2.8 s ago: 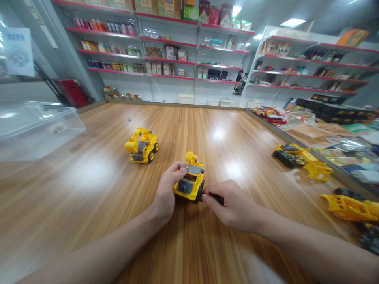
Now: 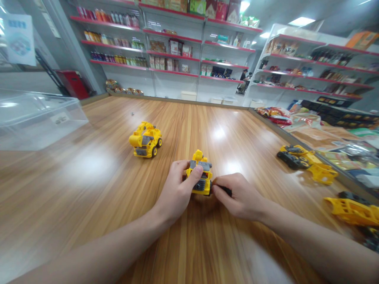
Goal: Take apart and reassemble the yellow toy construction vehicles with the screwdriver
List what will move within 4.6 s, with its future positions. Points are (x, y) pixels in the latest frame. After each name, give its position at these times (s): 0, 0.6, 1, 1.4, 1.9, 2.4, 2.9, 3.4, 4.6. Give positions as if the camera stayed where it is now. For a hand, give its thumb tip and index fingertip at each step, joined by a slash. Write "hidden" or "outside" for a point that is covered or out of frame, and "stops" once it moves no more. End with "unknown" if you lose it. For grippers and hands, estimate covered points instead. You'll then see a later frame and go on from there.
right hand: (216, 191)/(221, 199) (216, 190)/(222, 200) (216, 190)/(218, 200) (217, 189)/(218, 199) (217, 189)/(215, 195) (216, 189)/(213, 195) (216, 190)/(213, 191) (216, 191)/(213, 195) (208, 197)/(209, 185)

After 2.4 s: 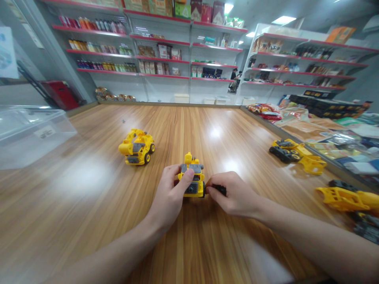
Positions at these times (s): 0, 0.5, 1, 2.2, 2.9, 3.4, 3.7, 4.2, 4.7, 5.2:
yellow toy crane truck: (192, 178) (191, 178) (191, 178) (190, 177) (183, 172) (182, 172) (176, 167) (191, 159) (180, 163) (184, 166)
small black screwdriver: (217, 188) (217, 187) (216, 188) (215, 190) (217, 185) (217, 185) (217, 182) (225, 175) (222, 182) (219, 185)
black toy wheel with yellow hub: hidden hidden hidden hidden (195, 176) (194, 176) (196, 169) (214, 167) (199, 174) (200, 186)
left hand: (192, 171)/(193, 168) (193, 170)/(193, 168) (194, 170)/(194, 168) (192, 169)/(194, 168) (184, 164)/(187, 165) (181, 163)/(185, 162) (167, 158)/(176, 153) (188, 167)/(198, 161) (186, 170)/(187, 164) (191, 180)/(194, 172)
right hand: (210, 190)/(208, 196) (210, 191)/(207, 192) (210, 192)/(208, 196) (202, 199)/(203, 187) (214, 191)/(212, 183) (215, 187)/(212, 184) (208, 186)/(206, 166) (211, 173)/(211, 166) (210, 182)/(210, 192) (206, 185)/(207, 193)

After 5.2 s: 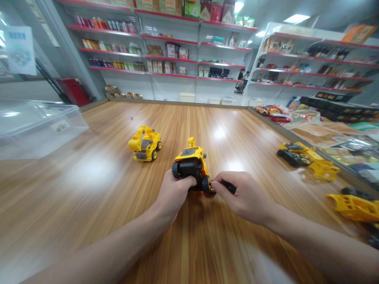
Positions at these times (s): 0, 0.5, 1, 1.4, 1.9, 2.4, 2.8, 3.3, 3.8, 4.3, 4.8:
yellow toy crane truck: (191, 164) (196, 168) (199, 170) (197, 169) (195, 167) stops
small black screwdriver: (227, 185) (225, 190) (224, 192) (223, 190) (221, 190) (222, 190) stops
left hand: (198, 179)/(201, 171) (199, 184)/(201, 173) (200, 186)/(202, 170) (199, 184)/(198, 169) (197, 182)/(198, 172) stops
right hand: (213, 184)/(214, 193) (216, 191)/(217, 202) (214, 193)/(213, 203) (215, 190)/(215, 197) (217, 192)/(214, 191) (216, 193)/(215, 192) (214, 191)/(215, 197) (213, 190)/(214, 194) (214, 191)/(214, 197) (214, 190)/(213, 194) (214, 189)/(214, 198)

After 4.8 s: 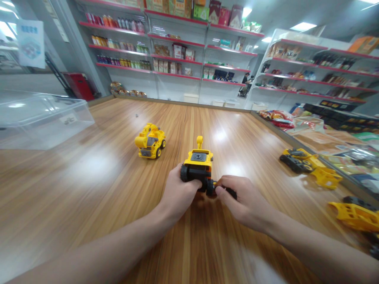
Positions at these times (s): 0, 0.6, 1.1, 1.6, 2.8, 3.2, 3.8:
right hand: (218, 189)/(217, 199) (218, 189)/(218, 195) (218, 191)/(216, 192) (218, 191)/(217, 194) (219, 186)/(219, 194) (218, 189)/(217, 191) (216, 187)/(215, 190)

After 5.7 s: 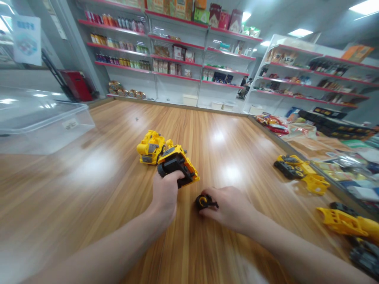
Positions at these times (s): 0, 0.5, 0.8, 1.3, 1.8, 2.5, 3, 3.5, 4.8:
yellow toy crane truck: (178, 165) (173, 163) (177, 165) (180, 164) (190, 167) (199, 167) (211, 161) (181, 165) (181, 175)
small black screwdriver: (211, 204) (207, 196) (207, 195) (212, 191) (216, 182) (220, 180) (217, 176) (213, 172) (212, 191)
black toy wheel with yellow hub: (203, 201) hidden hidden hidden hidden hidden hidden (213, 189) hidden
left hand: (185, 171)/(183, 167) (181, 170)/(180, 163) (184, 173)/(184, 166) (185, 173)/(183, 163) (193, 187)/(193, 170) (194, 192)/(193, 167) (203, 206)/(202, 200) (184, 172)/(187, 166) (189, 187)/(182, 172)
right hand: (204, 211)/(204, 198) (201, 199)/(203, 182) (202, 194)/(201, 190) (199, 191)/(202, 188) (205, 176)/(204, 182) (208, 176)/(207, 176) (225, 162)/(216, 174) (214, 172)/(208, 185) (203, 188)/(202, 199)

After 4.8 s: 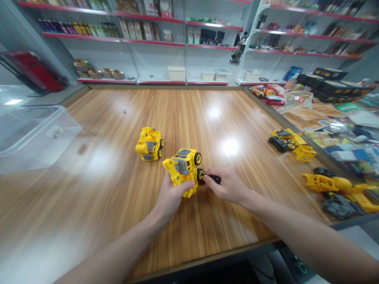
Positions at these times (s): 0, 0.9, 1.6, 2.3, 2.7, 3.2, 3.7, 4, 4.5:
yellow toy crane truck: (184, 170) (191, 171) (189, 172) (193, 174) (192, 173) stops
left hand: (194, 180)/(185, 166) (190, 174)/(195, 169) (179, 165)/(192, 174) (197, 178)/(196, 172) (189, 171)/(195, 174) (183, 168)/(193, 176) (180, 167)/(192, 174) stops

